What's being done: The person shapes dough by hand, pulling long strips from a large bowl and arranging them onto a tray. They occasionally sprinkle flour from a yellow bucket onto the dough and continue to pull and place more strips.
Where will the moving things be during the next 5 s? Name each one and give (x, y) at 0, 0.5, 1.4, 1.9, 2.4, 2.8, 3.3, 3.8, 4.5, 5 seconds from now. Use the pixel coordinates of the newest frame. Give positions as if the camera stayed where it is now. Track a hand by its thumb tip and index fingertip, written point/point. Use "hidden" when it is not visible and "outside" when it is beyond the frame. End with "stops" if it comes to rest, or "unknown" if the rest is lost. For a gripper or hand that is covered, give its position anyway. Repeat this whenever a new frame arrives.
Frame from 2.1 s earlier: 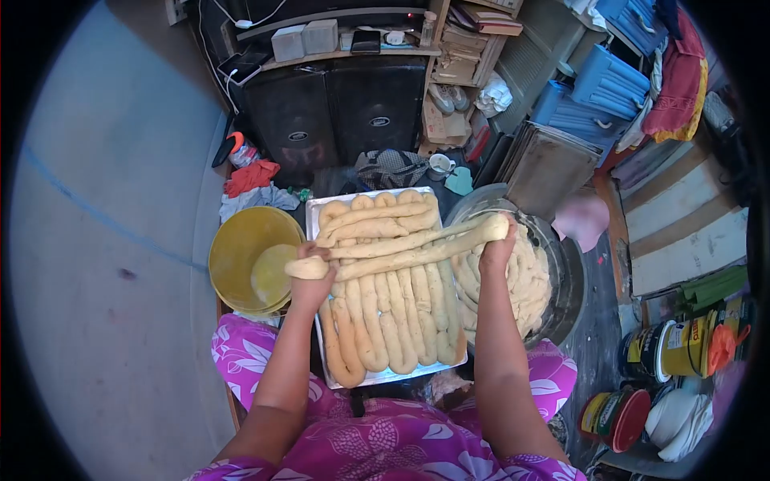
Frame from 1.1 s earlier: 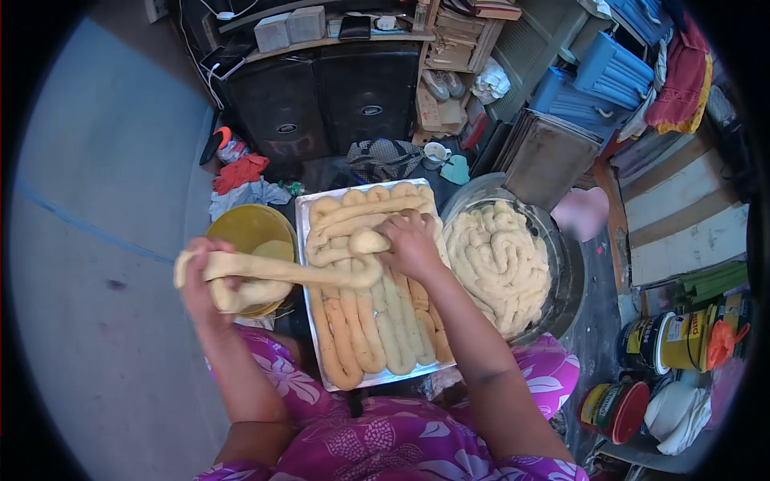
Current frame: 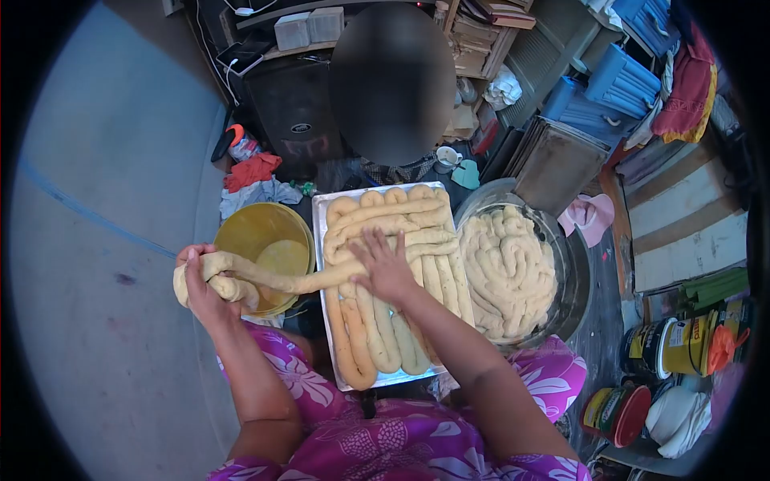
long dough strip: (295, 284) (323, 262) (400, 282) (400, 281) (393, 270) (392, 261) stops
long dough strip: hidden hidden hidden hidden hidden hidden hidden hidden (518, 306) (550, 289)
left hand: (190, 249)/(196, 249) (359, 291)/(338, 250) (352, 343)/(344, 328) (350, 329)/(346, 317) (351, 290)/(349, 264) (374, 284)/(378, 249) (383, 280)/(374, 246) (502, 323)/(501, 299) (486, 326)/(481, 307) (484, 328)/(481, 308)
right hand: (354, 279)/(354, 241) (356, 275)/(350, 227) (461, 272)/(458, 262) (463, 280)/(468, 265) (434, 281)/(447, 247) (407, 277)/(415, 235) (417, 270)/(441, 239) (491, 304)/(499, 290) (493, 294)/(490, 290) (568, 285)/(572, 283)

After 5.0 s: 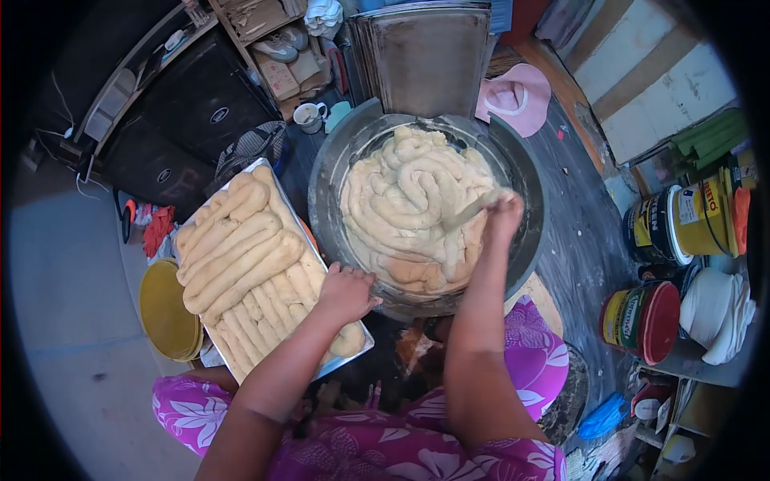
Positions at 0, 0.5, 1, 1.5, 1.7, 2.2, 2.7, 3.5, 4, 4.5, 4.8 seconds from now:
long dough strip: (472, 210) (531, 132) (420, 216) (381, 210) (395, 207) (397, 212) (398, 218) (393, 222) (167, 313) (245, 309) (248, 307)
left hand: (379, 302)/(370, 276) (418, 257)/(405, 213) (390, 217)/(387, 214) (359, 180)/(363, 185) (368, 184)/(364, 187) (375, 201)/(365, 196) (386, 211)/(376, 203) (412, 214)/(418, 202) unknown
right hand: (500, 194)/(506, 190) (585, 102)/(582, 76) (447, 209)/(460, 201) (403, 232)/(402, 204) (425, 216)/(418, 203) (433, 208)/(434, 180) (414, 219)/(426, 198) (390, 190)/(383, 187) (317, 304)/(313, 287) (291, 285)/(292, 250) (296, 288)/(291, 267)

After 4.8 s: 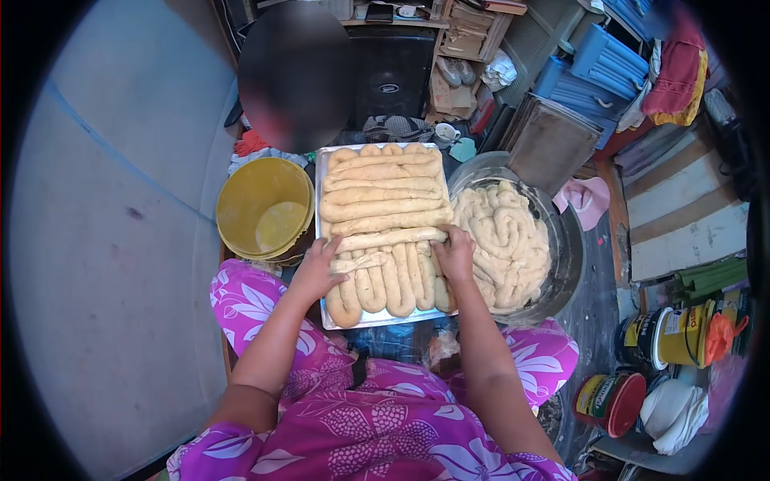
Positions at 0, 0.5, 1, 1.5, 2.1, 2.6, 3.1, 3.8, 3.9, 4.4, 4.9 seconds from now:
long dough strip: hidden hidden hidden hidden hidden (513, 275) (511, 274) (540, 243) (529, 243) (482, 257) (471, 247)
left hand: (345, 274)/(340, 240) (364, 272)/(366, 243) (374, 264)/(372, 230) (379, 253)/(368, 214) (473, 262)/(473, 236) (477, 276)/(466, 254) (473, 280)/(459, 263) (499, 252)/(498, 228) (505, 240)/(511, 216) (471, 251)/(468, 238) (475, 237)/(469, 228)
right hand: (436, 243)/(444, 227) (442, 241)/(461, 216) (437, 231)/(454, 208) (426, 231)/(457, 209) (480, 231)/(486, 223) (506, 280)/(516, 280) (503, 280)/(499, 282) (546, 245)/(545, 238) (539, 251)/(537, 242) (493, 264)/(507, 255) (460, 259)/(466, 245)

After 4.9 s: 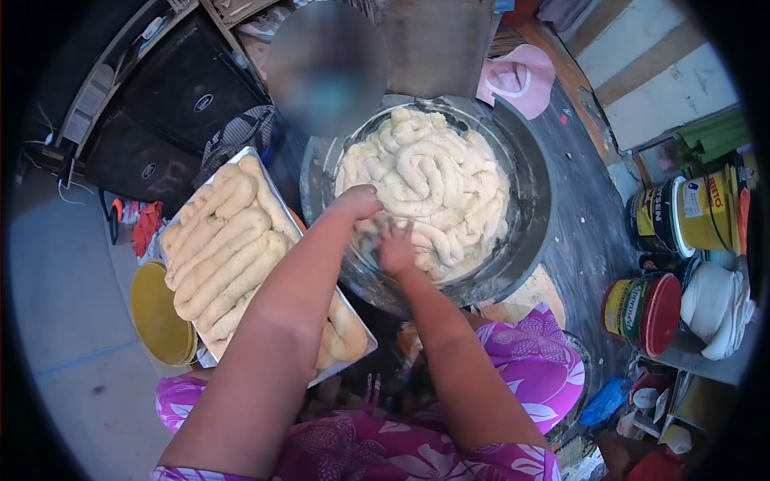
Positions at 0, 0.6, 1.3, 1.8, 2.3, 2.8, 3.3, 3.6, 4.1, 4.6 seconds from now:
long dough strip: (383, 224) (398, 244) (419, 199) (471, 207) (401, 233) (400, 216) (139, 307) (307, 300) (284, 361) (295, 347)
left hand: (381, 210)/(372, 198) (396, 238)/(386, 222) (424, 219)/(423, 203) (422, 216)/(422, 202) (373, 233)/(371, 207) (406, 229)/(394, 182) unknown
right hand: (375, 246)/(375, 224) (401, 277)/(413, 241) (437, 194)/(433, 180) (525, 199)/(524, 194) (412, 247)/(434, 222) (387, 238)/(381, 215) (338, 266)/(332, 252) (382, 250)/(366, 189) (262, 408)/(237, 336) (320, 316)/(343, 283)

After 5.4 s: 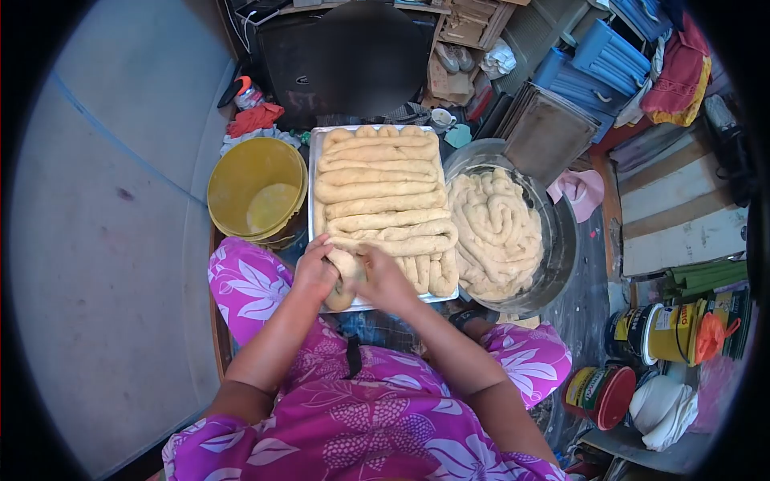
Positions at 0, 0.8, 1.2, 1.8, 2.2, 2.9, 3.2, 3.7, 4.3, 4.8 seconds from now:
long dough strip: (383, 245) (386, 242) (394, 234) stops
long dough strip: hidden hidden hidden hidden (507, 214) (497, 211) (535, 194) (505, 208) (552, 202) (533, 228)
left hand: (330, 246)/(329, 234) (337, 270)/(338, 242) (374, 259)/(371, 226) (467, 240)/(460, 208) (470, 247)/(464, 222) (471, 253)/(467, 229) (492, 238)/(488, 213) (525, 180)/(520, 166) (510, 167)/(505, 150) (505, 202)/(511, 187)
right hand: (352, 283)/(363, 248) (361, 276)/(356, 258) (391, 248)/(409, 213) (469, 223)/(483, 206) (472, 238)/(480, 223) (482, 218)/(483, 219) (538, 194)/(535, 190) (508, 231)/(504, 232) (583, 200)/(574, 190) (528, 243)/(537, 236)

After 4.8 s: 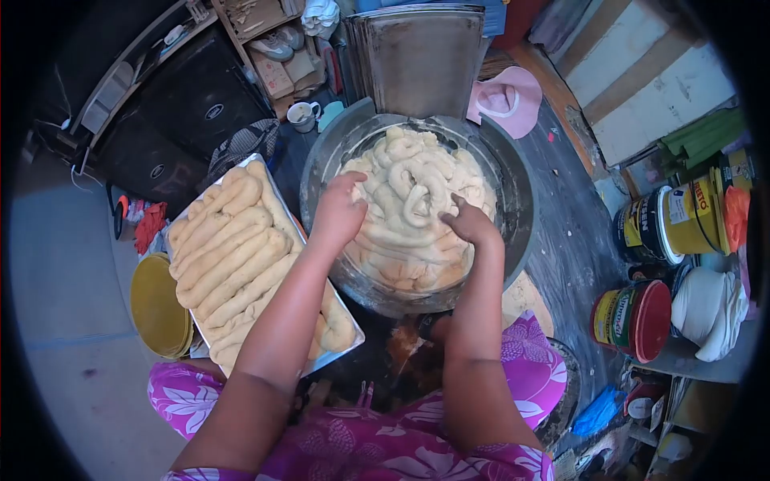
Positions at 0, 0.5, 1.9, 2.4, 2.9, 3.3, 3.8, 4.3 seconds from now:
long dough strip: (409, 219) (402, 207) (456, 194) (470, 177) (433, 215) (403, 208) stops
left hand: (360, 199)/(359, 172) (377, 232)/(369, 208) (396, 166)/(381, 148) (388, 184)/(374, 168) (373, 207)/(367, 185) (399, 239)/(393, 225) (402, 254)/(391, 233) (403, 267)/(391, 242)
right hand: (442, 217)/(457, 196) (419, 187)/(429, 176) (497, 226)/(490, 192) (523, 178)/(525, 166) (478, 214)/(478, 194) (462, 221)/(466, 206) (448, 235)/(471, 226) (428, 232)/(437, 219)

